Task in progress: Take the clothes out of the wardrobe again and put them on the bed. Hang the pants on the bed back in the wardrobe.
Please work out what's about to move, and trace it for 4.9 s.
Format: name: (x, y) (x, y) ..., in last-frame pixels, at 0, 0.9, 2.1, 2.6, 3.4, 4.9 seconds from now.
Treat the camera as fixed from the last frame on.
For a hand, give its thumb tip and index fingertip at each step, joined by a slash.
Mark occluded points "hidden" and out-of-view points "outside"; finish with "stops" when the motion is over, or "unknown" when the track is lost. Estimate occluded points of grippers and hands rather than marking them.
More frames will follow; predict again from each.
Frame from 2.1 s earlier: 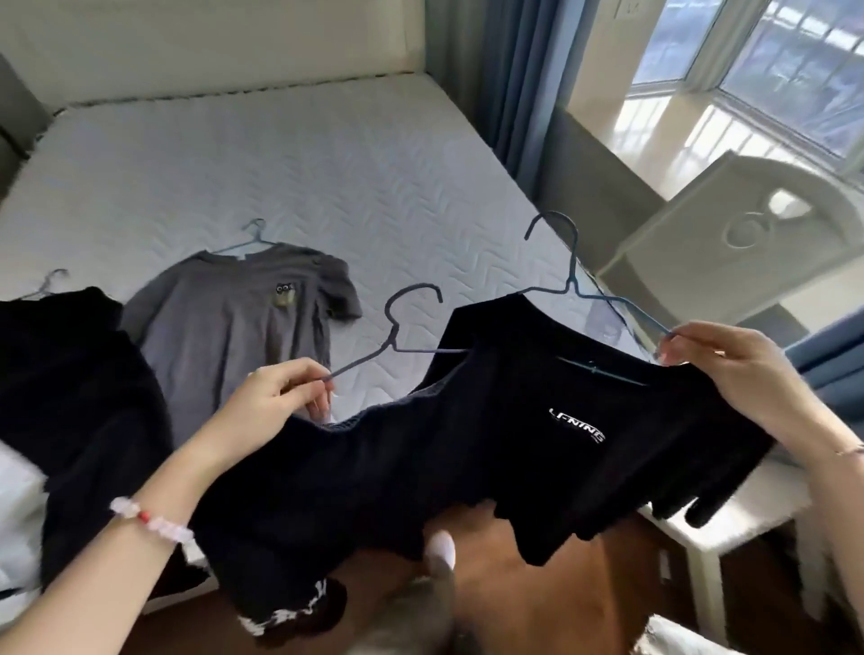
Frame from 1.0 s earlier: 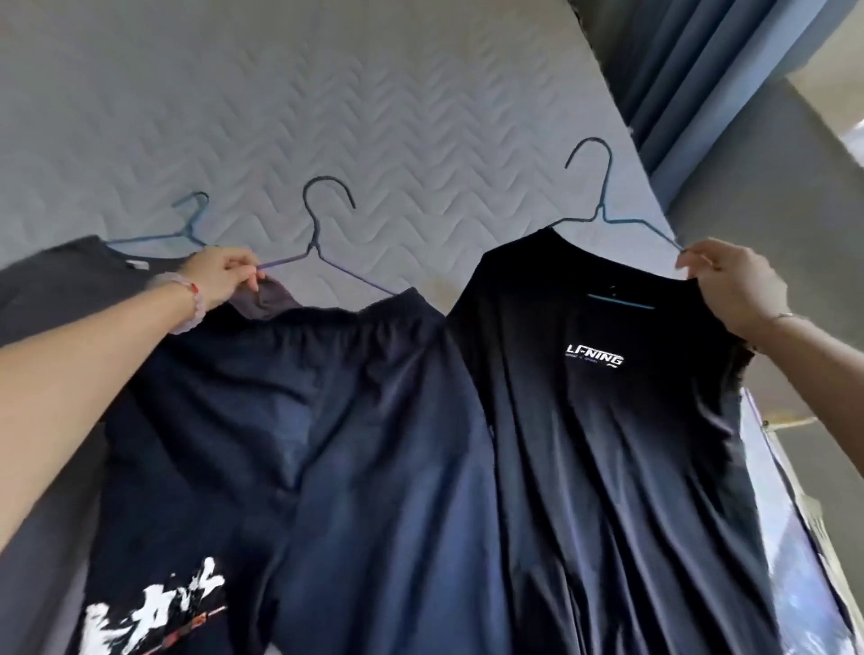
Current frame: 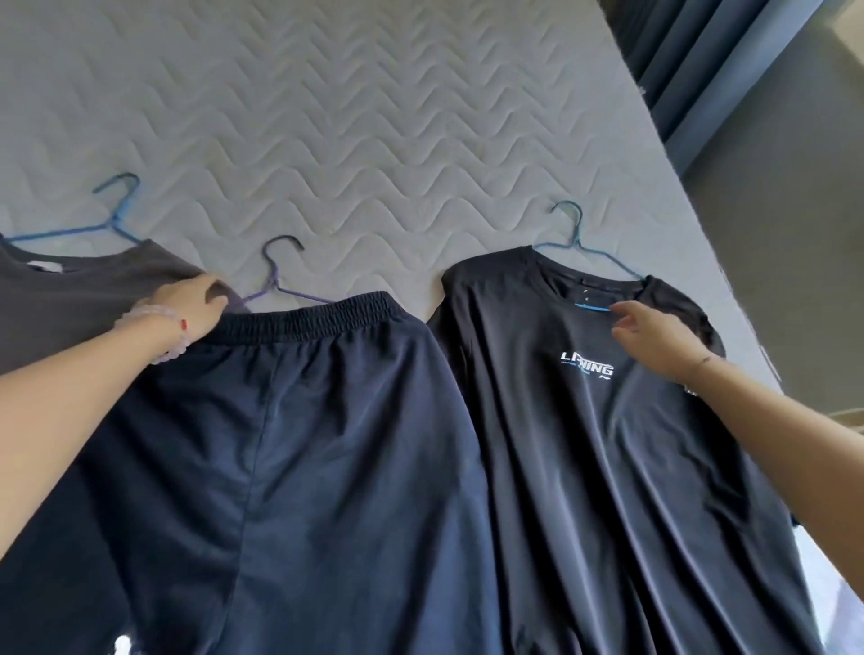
navy printed shorts on a purple hanger: (263, 479) (311, 471) stops
right hand: (615, 332)/(610, 311) outside unknown

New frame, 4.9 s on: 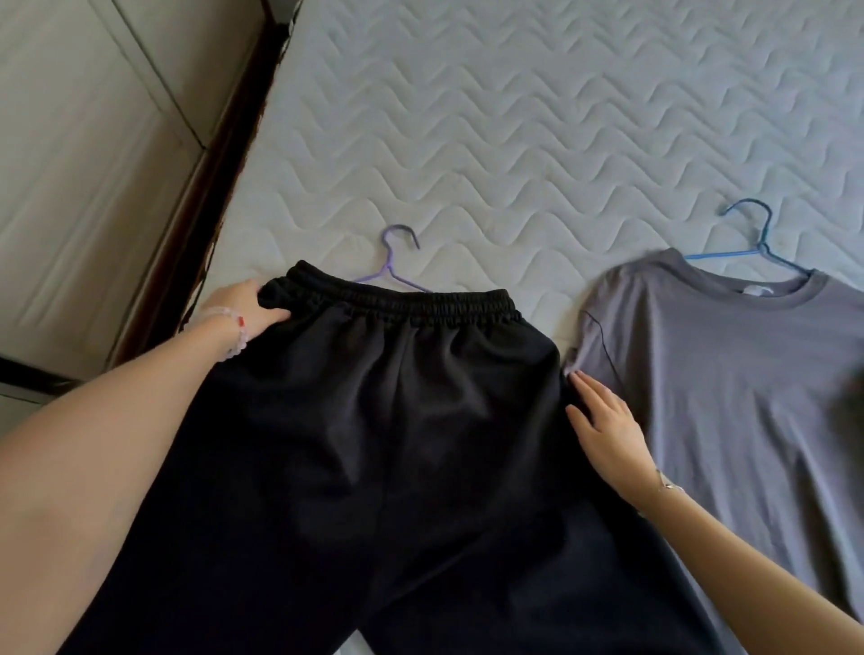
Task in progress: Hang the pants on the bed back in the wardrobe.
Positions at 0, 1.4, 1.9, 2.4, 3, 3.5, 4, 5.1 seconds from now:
black long pants on a purple hanger: (385, 486) outside hidden outside outside (804, 598) (714, 575) outside

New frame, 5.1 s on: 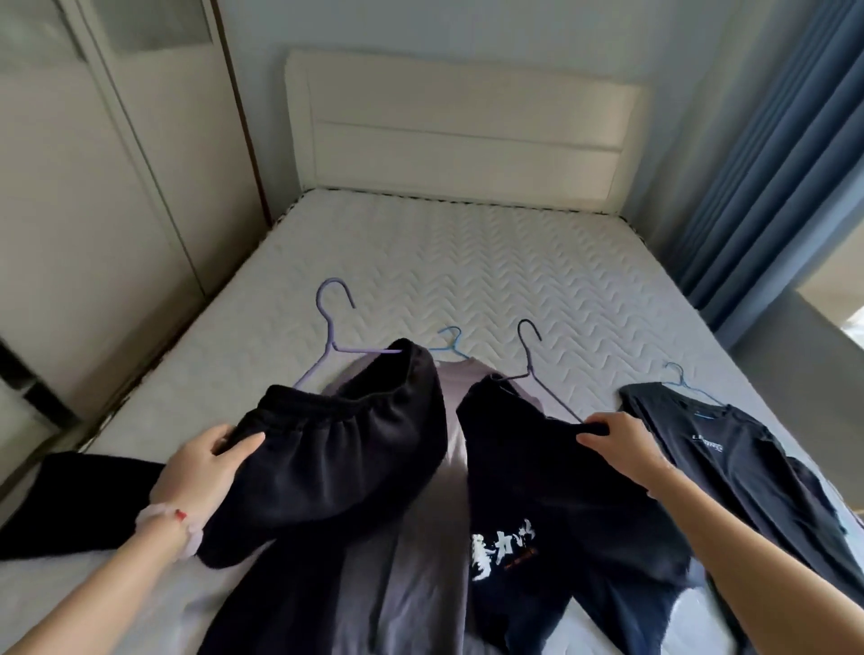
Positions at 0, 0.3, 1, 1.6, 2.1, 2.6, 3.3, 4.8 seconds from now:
navy printed shorts on a purple hanger: (567, 513) (526, 514) (123, 404) outside outside outside outside outside
black long pants on a purple hanger: (317, 486) (119, 560) hidden hidden hidden hidden outside outside
left hand: (267, 431)/(257, 454) outside unknown
right hand: (577, 438)/(580, 439) (532, 393)/(531, 386) (73, 193)/(68, 195) outside outside outside outside outside

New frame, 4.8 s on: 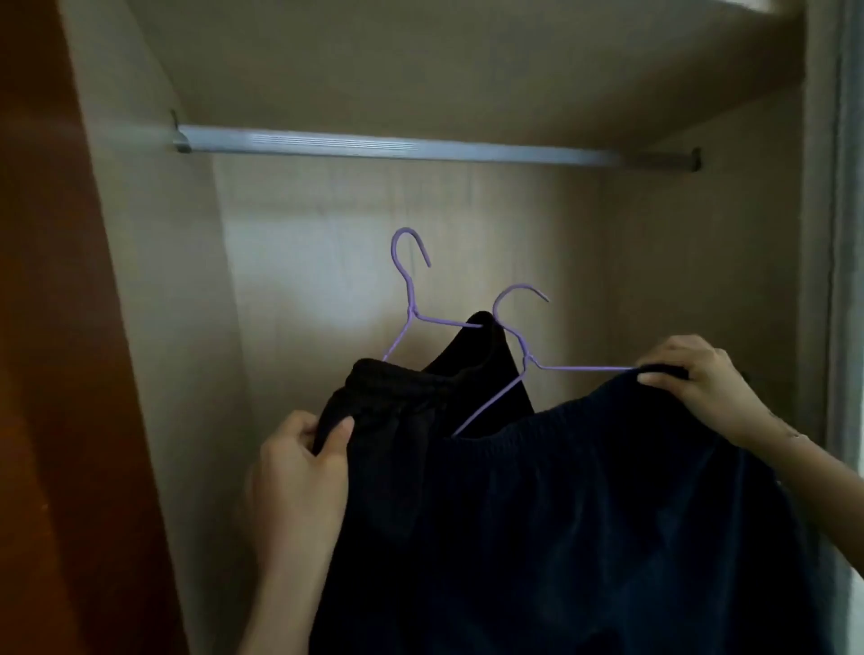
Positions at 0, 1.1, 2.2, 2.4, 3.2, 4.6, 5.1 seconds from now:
navy printed shorts on a purple hanger: (621, 533) (474, 425) (526, 425) (535, 434) (532, 393) (528, 400) (527, 355)
black long pants on a purple hanger: (385, 513) (375, 358) (502, 312) (520, 309) (571, 306) stops
left hand: (344, 413)/(338, 438) (261, 175)/(224, 195) (400, 235)/(391, 241) (411, 240)/(399, 244) (475, 293)/(466, 290) (540, 257)/(526, 263) (524, 204)/(510, 212)
right hand: (637, 380)/(631, 372) (541, 310)/(545, 296) (581, 307)/(580, 305) (594, 298)/(589, 294) (593, 241)/(587, 235) (514, 258)/(517, 254) (508, 202)/(514, 198)

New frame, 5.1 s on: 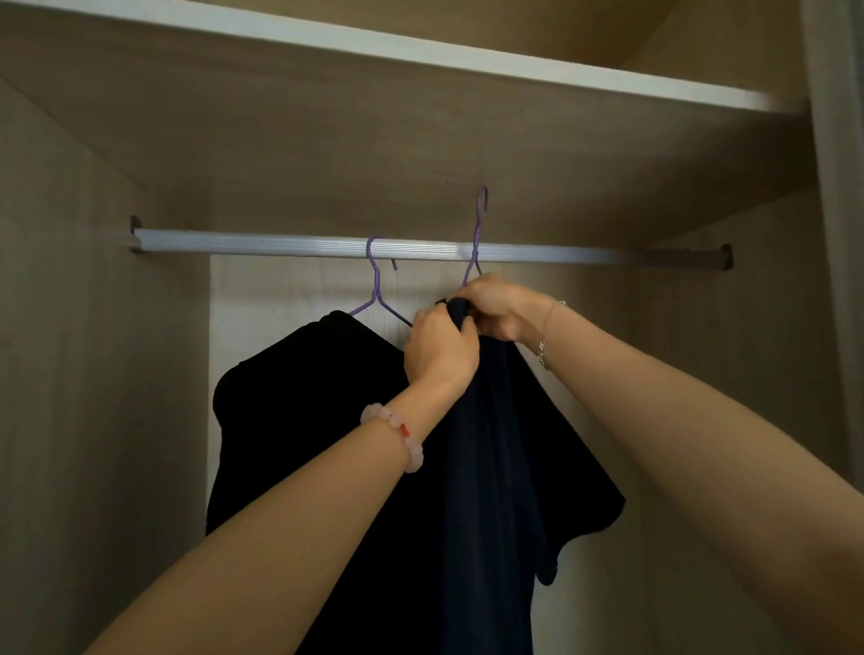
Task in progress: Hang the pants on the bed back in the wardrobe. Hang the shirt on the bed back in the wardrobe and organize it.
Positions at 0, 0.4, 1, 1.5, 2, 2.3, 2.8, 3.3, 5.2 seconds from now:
navy printed shorts on a purple hanger: (513, 473) (512, 515) (563, 536) (563, 536) (563, 536) (563, 536) (563, 536) (563, 536) hidden
left hand: (465, 313)/(456, 319) (549, 407)/(520, 373) (461, 508)/(466, 488) outside unknown
right hand: (456, 309)/(456, 306) (491, 344)/(491, 345) (599, 483)/(581, 486) outside unknown

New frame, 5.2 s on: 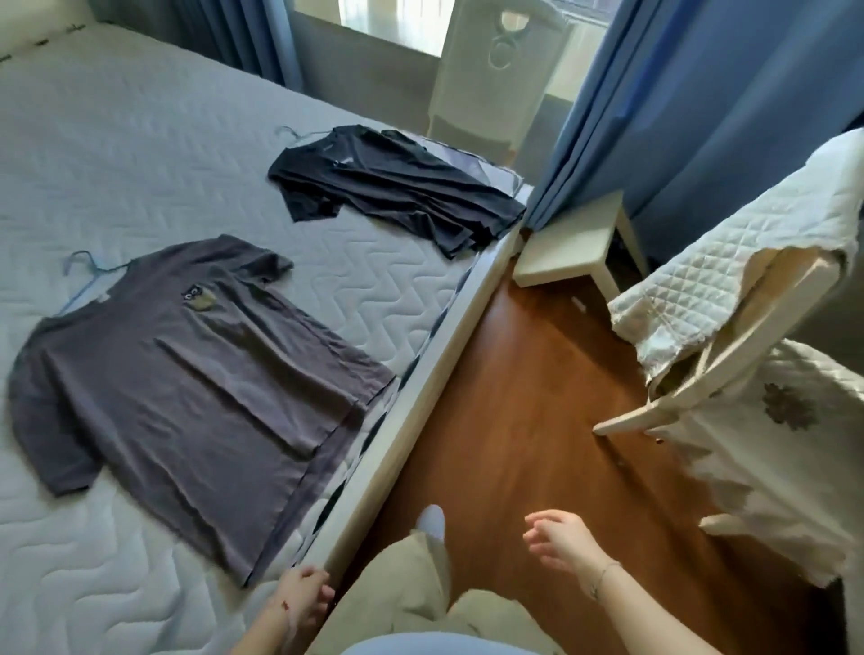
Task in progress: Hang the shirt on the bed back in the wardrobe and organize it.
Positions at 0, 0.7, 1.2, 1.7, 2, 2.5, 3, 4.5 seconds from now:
grey cat-print T-shirt on a blue hanger: (209, 392) (209, 392) (209, 392) (209, 392) (209, 392) (216, 385) (220, 386) outside
left hand: (323, 580)/(329, 586) (398, 371)/(409, 361) (398, 408)/(408, 400) (269, 382)/(272, 365) (207, 368)/(212, 355) (212, 359)/(202, 366) (219, 365)/(217, 373) (403, 206)/(391, 201)
right hand: (541, 522)/(526, 522) (535, 302)/(527, 309) (411, 252)/(407, 258) (319, 251)/(312, 258) (256, 244)/(250, 250) (183, 253)/(181, 252) (189, 260)/(198, 263) outside

